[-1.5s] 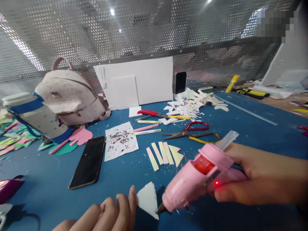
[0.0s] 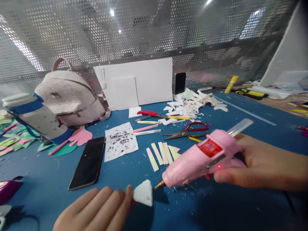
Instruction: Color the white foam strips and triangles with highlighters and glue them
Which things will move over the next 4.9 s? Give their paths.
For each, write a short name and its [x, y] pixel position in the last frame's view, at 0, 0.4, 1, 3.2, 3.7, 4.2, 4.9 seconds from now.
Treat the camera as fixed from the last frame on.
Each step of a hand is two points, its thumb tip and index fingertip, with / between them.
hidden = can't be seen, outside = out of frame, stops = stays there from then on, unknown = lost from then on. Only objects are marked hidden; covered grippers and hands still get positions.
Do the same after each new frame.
pink hot glue gun: [205, 157] [201, 146] hidden [227, 110] [227, 110] [229, 109] [228, 129]
foam triangle with a hole: hidden [152, 195] [153, 196] hidden hidden [144, 197] [144, 197]
right hand: [209, 177]/[195, 170] [201, 166]/[195, 162] unknown

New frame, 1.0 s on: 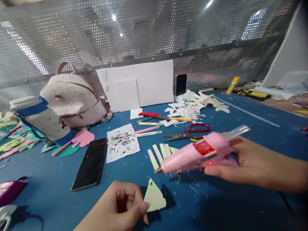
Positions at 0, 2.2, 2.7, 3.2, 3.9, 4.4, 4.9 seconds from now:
pink hot glue gun: hidden [229, 112] [228, 111] [230, 111] [229, 131] [225, 139] hidden
foam triangle with a hole: [154, 198] hidden hidden [146, 199] stops

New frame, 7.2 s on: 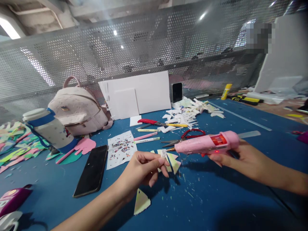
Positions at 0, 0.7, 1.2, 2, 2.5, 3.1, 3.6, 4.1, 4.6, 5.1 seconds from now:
pink hot glue gun: [212, 143] [210, 144] [209, 144] [198, 140] [191, 137] [193, 137] [202, 131] [216, 110] stops
small white foam scrap: [163, 155] [163, 155] [163, 155] [165, 155] [181, 166] [183, 163] [191, 155] [207, 125] hidden hidden
left hand: [168, 157]/[170, 168] [170, 158]/[171, 170] [171, 159]/[171, 170] [174, 159]/[172, 171] [189, 169]/[188, 185] [193, 166]/[192, 182] [183, 168]/[187, 182] [156, 177]/[162, 192] [146, 173]/[153, 190] [148, 173]/[154, 189]

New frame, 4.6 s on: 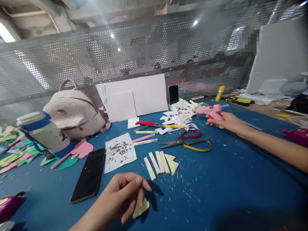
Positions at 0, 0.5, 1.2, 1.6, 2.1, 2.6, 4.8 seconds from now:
pink hot glue gun: [212, 111] [211, 111] [209, 114] [210, 113] [212, 114] [215, 112] [218, 122]
left hand: [144, 175]/[151, 192] [146, 175]/[152, 191] [145, 175]/[151, 192] [144, 174]/[151, 190] [144, 174]/[150, 190] [144, 174]/[150, 189] outside/[139, 186]

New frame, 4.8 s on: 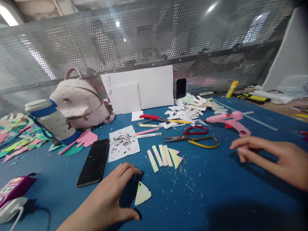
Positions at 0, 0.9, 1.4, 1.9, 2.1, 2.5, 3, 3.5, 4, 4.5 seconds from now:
foam triangle with a hole: [142, 194] [142, 194] [140, 174] [139, 177] [138, 180] [139, 176] [133, 173] [135, 167] stops
pink and yellow foam strip: [153, 160] [153, 160] [153, 160] [153, 160] [153, 160] [153, 160] [153, 160] [153, 160] [153, 160] [158, 164]
left hand: [141, 218]/[142, 176] [148, 193]/[144, 174] [144, 176]/[138, 157] unknown

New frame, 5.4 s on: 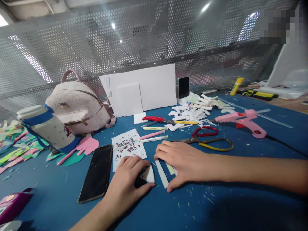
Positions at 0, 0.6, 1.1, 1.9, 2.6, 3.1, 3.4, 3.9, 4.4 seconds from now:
foam triangle with a hole: [148, 175] [156, 177] stops
pink and yellow foam strip: [175, 166] [175, 166] [175, 166] [175, 166] [173, 161] [181, 162] [182, 164] [185, 165] [181, 168]
left hand: [154, 181]/[150, 168] [155, 165]/[157, 159] [146, 157]/[151, 156] [147, 158]/[152, 157] [147, 159]/[152, 158] [147, 158]/[153, 157] [147, 158]/[153, 158] [148, 158]/[153, 158] [150, 163]/[154, 159]
right hand: [166, 192]/[159, 164] [174, 180]/[167, 158] [178, 179]/[168, 160] [176, 191]/[170, 162] [176, 177]/[172, 155] [185, 180]/[177, 153] [184, 182]/[178, 156] [195, 178]/[184, 160] [185, 184]/[174, 158]

